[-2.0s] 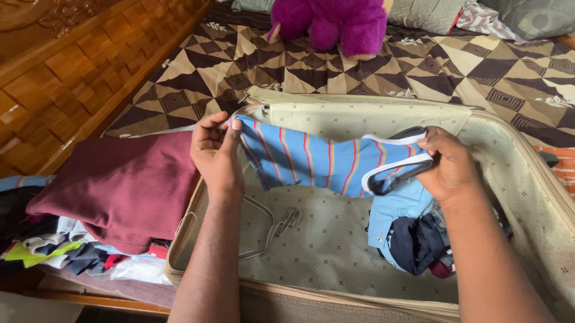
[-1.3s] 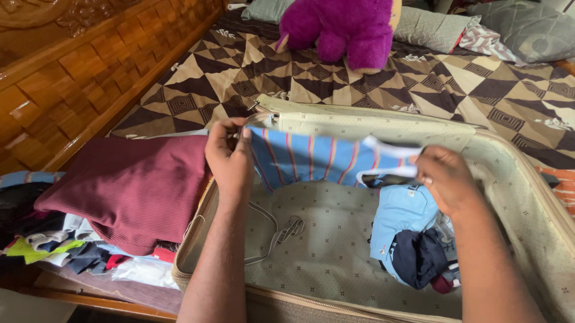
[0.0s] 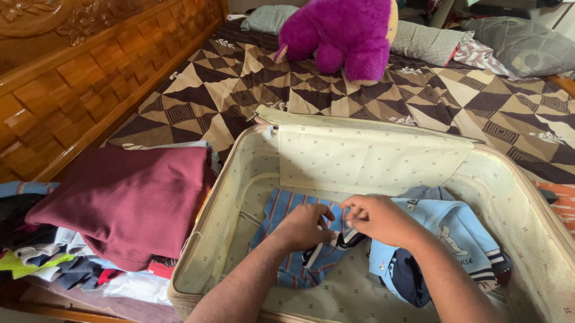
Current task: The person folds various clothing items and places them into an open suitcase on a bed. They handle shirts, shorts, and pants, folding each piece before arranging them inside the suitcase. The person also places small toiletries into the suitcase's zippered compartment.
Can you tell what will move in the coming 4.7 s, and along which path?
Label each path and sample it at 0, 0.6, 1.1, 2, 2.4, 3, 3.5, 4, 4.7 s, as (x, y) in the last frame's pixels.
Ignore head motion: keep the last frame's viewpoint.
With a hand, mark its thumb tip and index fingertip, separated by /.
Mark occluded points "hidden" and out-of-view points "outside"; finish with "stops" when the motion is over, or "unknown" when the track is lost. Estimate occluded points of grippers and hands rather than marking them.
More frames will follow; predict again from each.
blue striped tank top: (296, 240) (313, 230) (294, 233) (315, 199) (327, 208) (327, 206) (317, 222) (323, 226) (321, 236)
left hand: (334, 239)/(330, 219) (314, 255)/(311, 241) (281, 241)/(265, 228) (292, 182)/(289, 166) (302, 194)/(296, 184) (302, 170)/(311, 183) (299, 195)/(281, 191) (312, 240)/(315, 235) (311, 221)/(315, 217)
right hand: (351, 224)/(342, 210) (353, 221)/(356, 218) (338, 236)/(334, 225) (342, 194)/(340, 178) (352, 195)/(350, 191) (353, 189)/(343, 193) (340, 211)/(354, 204) (343, 248)/(350, 239) (341, 243)/(349, 236)

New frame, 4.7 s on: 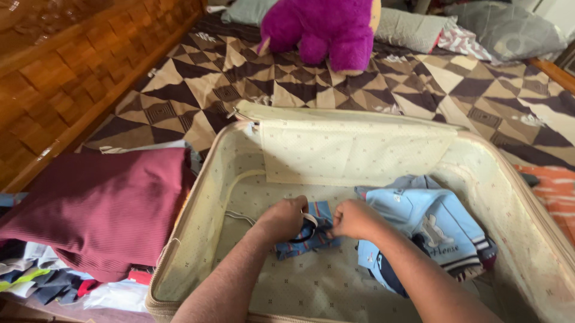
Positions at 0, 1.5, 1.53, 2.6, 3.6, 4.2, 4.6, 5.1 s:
left hand: (299, 215)/(303, 211) (308, 238)/(305, 229) (308, 237)/(304, 227) (304, 231)/(305, 223) (304, 232)/(303, 225) (295, 229)/(274, 213) (299, 242)/(265, 202) (303, 238)/(270, 203)
right hand: (331, 236)/(339, 228) (326, 232)/(317, 225) (326, 232)/(316, 225) (337, 227)/(335, 224) (336, 236)/(337, 232) (352, 230)/(347, 229) (318, 231)/(329, 208) (330, 215)/(327, 212)

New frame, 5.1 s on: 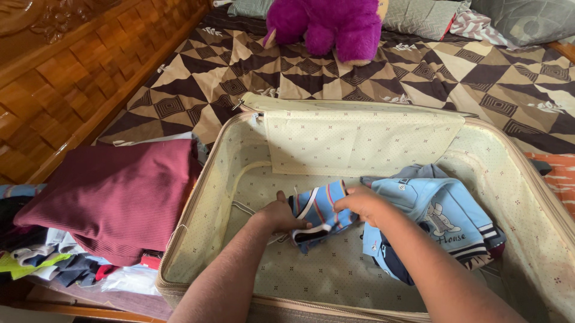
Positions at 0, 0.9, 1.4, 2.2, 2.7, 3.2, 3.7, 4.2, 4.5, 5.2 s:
blue striped tank top: (321, 212) (341, 185) (341, 199) (331, 207) (341, 210) (341, 201) (330, 173) (327, 180) (325, 181) (1, 167)
left hand: (308, 229)/(276, 195) (318, 192)/(327, 171) (329, 203)/(326, 188) (322, 211)/(326, 198) (326, 198)/(327, 184) (324, 203)/(324, 189) (317, 170)/(319, 169) (313, 180)/(295, 162) (313, 174)/(313, 147) (16, 181)/outside
right hand: (335, 207)/(332, 203) (370, 170)/(368, 168) (360, 189)/(362, 189) (353, 218)/(359, 176) (334, 211)/(330, 199) (343, 194)/(341, 184) (357, 168)/(349, 170) (347, 195)/(343, 163) (348, 179)/(345, 170) (347, 187)/(344, 197)

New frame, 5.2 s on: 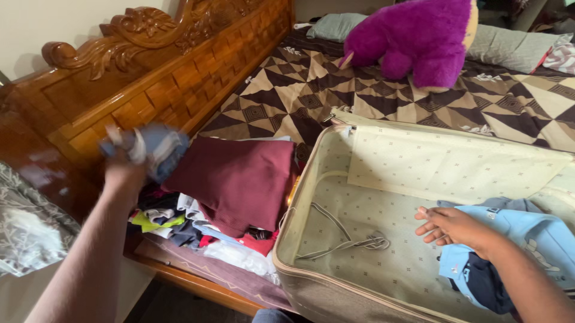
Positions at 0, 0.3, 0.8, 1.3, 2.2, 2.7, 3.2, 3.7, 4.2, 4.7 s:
blue striped tank top: (151, 149) (145, 168) (163, 176) hidden hidden hidden hidden hidden hidden hidden
light blue and navy garment: (508, 247) (508, 247) (508, 247) (495, 255) (445, 225) (413, 221) (415, 233) (416, 235) (415, 238) (408, 231)
left hand: (150, 162)/(138, 146) (147, 179)/(139, 169) (334, 187)/(321, 174) (463, 263)/(434, 251) (442, 201)/(435, 195) (416, 180)/(420, 190) (431, 193)/(430, 205) (423, 208)/(412, 211) (424, 223)/(408, 214) (392, 197)/(400, 181)
right hand: (424, 209)/(416, 219) (427, 211)/(419, 215) (464, 198)/(461, 193) (517, 214)/(536, 230) (464, 182)/(473, 158) (438, 193)/(446, 182) (437, 199)/(442, 190) (441, 219)/(428, 199) (432, 222)/(429, 222) (442, 219)/(425, 202)

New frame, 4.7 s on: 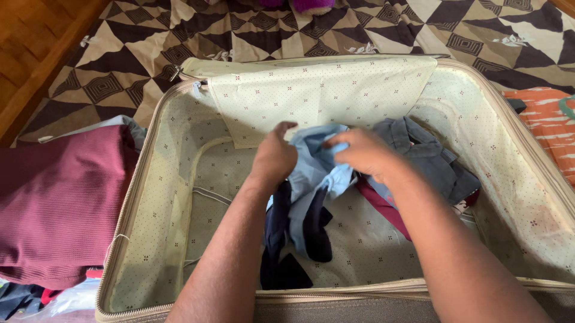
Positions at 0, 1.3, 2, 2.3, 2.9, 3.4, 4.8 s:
light blue and navy garment: (310, 184) (309, 117) (304, 169) (303, 156) (303, 156) (317, 127) (317, 206)
left hand: (286, 152)/(293, 129) (209, 66)/(209, 47) (235, 137)/(250, 125) (247, 117)/(237, 115) (240, 134)/(232, 137) (226, 82)/(224, 82) (273, 206)/(269, 201)
right hand: (340, 162)/(323, 147) (405, 106)/(419, 39) (366, 145)/(371, 136) (368, 126)/(371, 123) (364, 120)/(365, 121) (438, 78)/(439, 81) (361, 214)/(363, 212)

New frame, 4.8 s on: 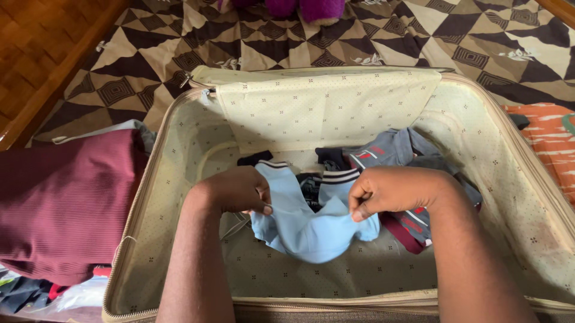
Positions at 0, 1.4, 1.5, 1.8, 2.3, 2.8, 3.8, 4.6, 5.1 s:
light blue and navy garment: (313, 214) (306, 220) (305, 222) (307, 224) (313, 206) (310, 154) (312, 137) (298, 145) (286, 181)
left hand: (268, 213)/(264, 208) (272, 213)/(266, 187) (275, 218)/(268, 192) (289, 218)/(269, 200) (309, 212)/(307, 174) (311, 138)/(288, 91) (292, 128)/(269, 111) (275, 117)/(292, 121) (290, 161)/(276, 169)
right hand: (356, 222)/(359, 220) (334, 231)/(332, 197) (334, 232)/(335, 210) (332, 226)/(329, 214) (340, 194)/(330, 170) (321, 165)/(319, 126) (337, 127)/(325, 122) (326, 174)/(325, 175) (294, 202)/(298, 213)

